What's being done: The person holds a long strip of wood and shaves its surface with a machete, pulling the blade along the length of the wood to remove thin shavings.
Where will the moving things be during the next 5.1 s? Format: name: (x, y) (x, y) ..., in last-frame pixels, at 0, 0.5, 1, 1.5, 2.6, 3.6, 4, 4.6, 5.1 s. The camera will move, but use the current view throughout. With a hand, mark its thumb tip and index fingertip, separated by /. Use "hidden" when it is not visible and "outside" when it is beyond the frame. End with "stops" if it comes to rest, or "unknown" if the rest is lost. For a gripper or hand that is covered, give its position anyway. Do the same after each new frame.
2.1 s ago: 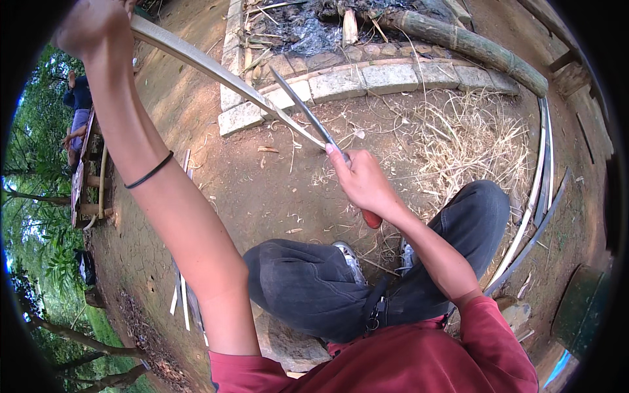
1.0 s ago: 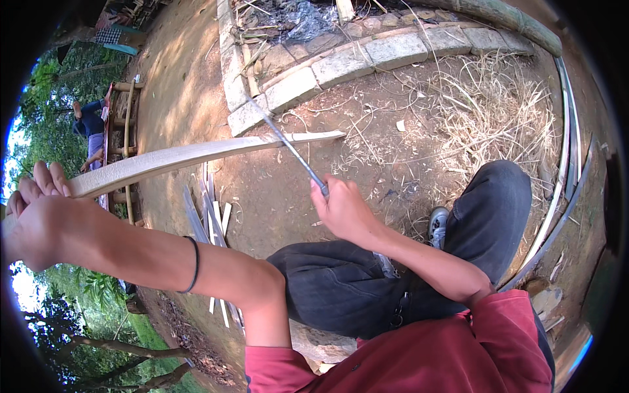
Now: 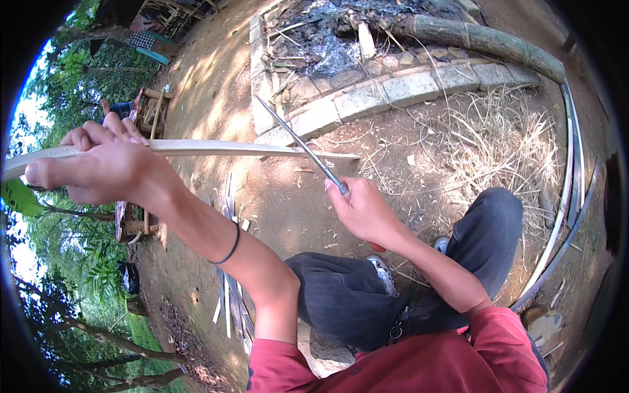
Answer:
long bamboo strip: (182, 147) (170, 143) (189, 148) (214, 142) (215, 163) (232, 151) (232, 150) (223, 147) (202, 184)
machete with red handle: (319, 164) (332, 110) (270, 165) (292, 152) (281, 168) (304, 160) (311, 157) (337, 154) (308, 183)
left hand: (32, 189)/(86, 148) (77, 177)/(124, 133) (59, 166)/(107, 160) (66, 156)/(102, 168) (54, 207)/(105, 192) (58, 176)/(94, 189) (65, 175)/(98, 157) (67, 178)/(94, 161) (93, 247)/(101, 222)
right hand: (327, 183)/(341, 204) (340, 132)/(360, 164) (294, 194)/(315, 207) (305, 181)/(321, 200) (299, 200)/(314, 207) (321, 184)/(334, 203) (328, 178)/(338, 193) (339, 173)/(346, 185) (321, 203)/(330, 213)

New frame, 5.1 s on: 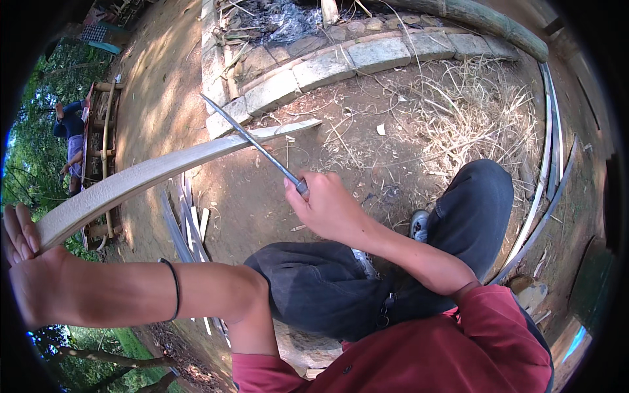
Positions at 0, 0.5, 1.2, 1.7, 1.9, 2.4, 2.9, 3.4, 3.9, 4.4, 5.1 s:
long bamboo strip: (147, 174) (154, 170) (161, 158) (163, 152) (164, 149) (152, 162) (143, 171) (154, 158) (153, 156) (171, 142) (176, 165)
machete with red handle: (273, 160) (293, 149) (293, 151) (312, 146) (308, 140) (305, 144) (307, 143) (313, 149) (281, 141) (256, 142) (309, 137)
left hand: (44, 278)/(47, 243) (112, 302)/(109, 266) (96, 289)/(95, 252) unknown
right hand: (291, 183)/(302, 194) (299, 170)/(309, 182) (303, 172)/(312, 184) (314, 161)/(322, 172) (310, 157)/(319, 170) (310, 162)/(318, 171) (312, 163)/(320, 170) (312, 168)/(320, 177) (294, 168)/(305, 182) (286, 173)/(298, 183) (317, 169)/(327, 178)

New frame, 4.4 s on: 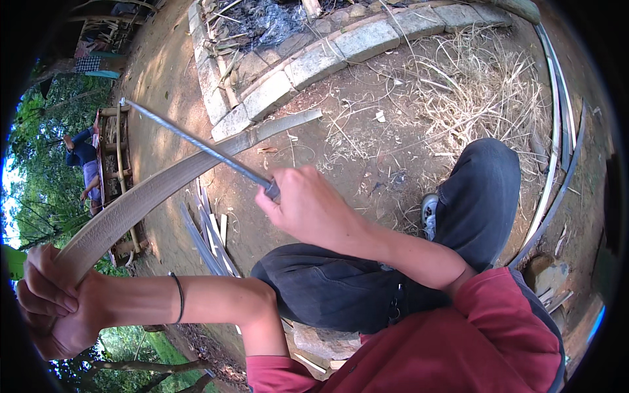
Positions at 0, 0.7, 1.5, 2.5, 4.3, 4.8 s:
long bamboo strip: (157, 188) (162, 210) (170, 198) (166, 198) (165, 204) (172, 200)
machete with red handle: (236, 165) (290, 146) (305, 143) (266, 164) (260, 159) (258, 161)
right hand: (268, 189)/(284, 194) (303, 176)/(316, 182) (310, 173)/(322, 182) (285, 193)/(301, 200) (287, 184)/(303, 194) (289, 188)/(300, 192)

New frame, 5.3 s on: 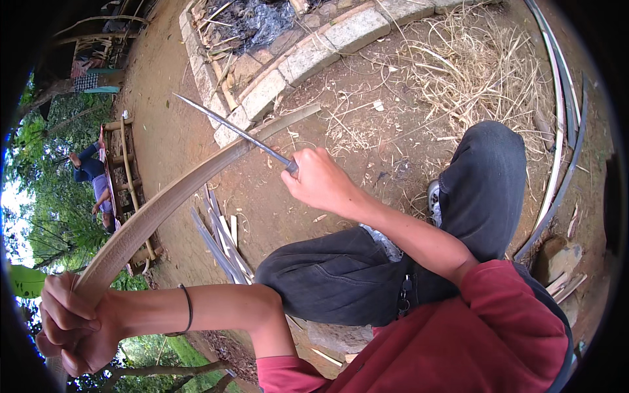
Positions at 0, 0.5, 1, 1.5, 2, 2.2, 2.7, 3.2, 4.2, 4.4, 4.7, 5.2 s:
machete with red handle: (263, 146) (278, 141) (288, 134) (306, 126) (326, 121) (334, 125) (331, 133) (295, 148) (310, 134) (311, 137) (301, 141) (324, 135)
left hand: (72, 353)/(75, 338) (77, 354)/(76, 336) (82, 353)/(78, 336) (82, 351)/(79, 336) (81, 349)/(76, 333) (82, 344)/(79, 332) (64, 322)/(70, 324) (51, 288)/(63, 301) (56, 296)/(64, 294) (54, 292)/(58, 284) (56, 292)/(63, 294) (48, 277)/(60, 291)
right hand: (293, 170)/(306, 176) (302, 160)/(311, 163) (309, 153)/(317, 155) (322, 145)/(328, 145) (341, 140)/(345, 141) (337, 143)/(343, 146) (333, 145)/(341, 150) (307, 169)/(316, 174) (315, 156)/(323, 161) (323, 153)/(331, 157) (313, 158)/(321, 159) (335, 155)/(341, 156)

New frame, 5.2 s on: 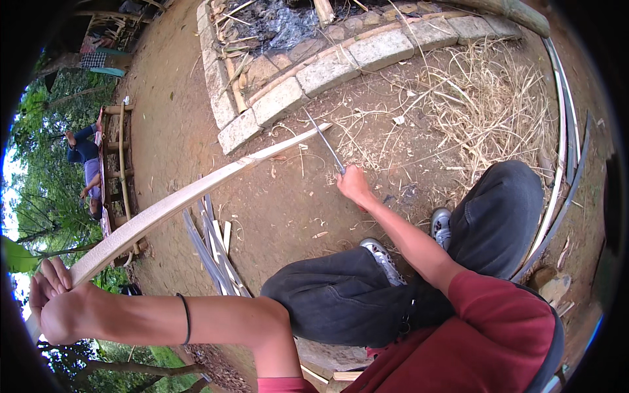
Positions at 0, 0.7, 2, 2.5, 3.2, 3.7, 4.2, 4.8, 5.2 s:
long bamboo strip: (167, 206) (116, 219) (153, 174) (165, 88) (180, 103) (175, 110) (158, 139) (154, 144) (162, 138)
machete with red handle: (332, 153) (295, 125) (305, 153) (291, 128) (317, 147) (289, 147) (277, 156) (276, 157) (285, 156)
right hand: (341, 175)/(347, 177) (308, 158)/(324, 171) (314, 177)/(338, 204) (308, 157)/(329, 204) (323, 161)/(345, 193) (297, 173)/(328, 203) (289, 181)/(320, 208) (293, 182)/(319, 208) (293, 185)/(314, 212)

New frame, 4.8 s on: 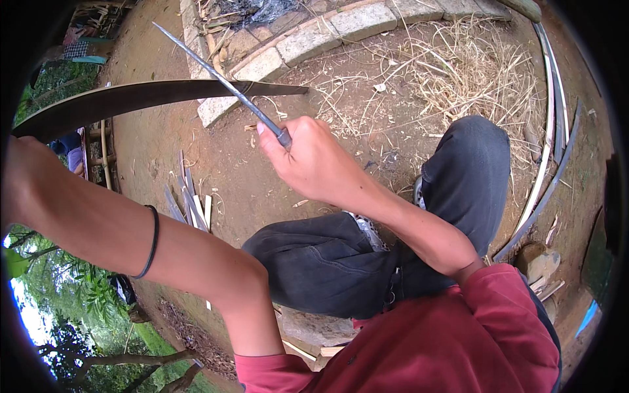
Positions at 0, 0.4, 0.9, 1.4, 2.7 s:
long bamboo strip: (133, 96) (141, 89) (147, 94) (148, 93) (146, 42)
machete with red handle: (252, 106) (261, 105) (295, 113) (285, 106) (327, 116)
right hand: (268, 130)/(295, 159) (268, 133)/(291, 163) (299, 140)/(310, 156) (300, 144)/(314, 159) (323, 134)/(328, 144)

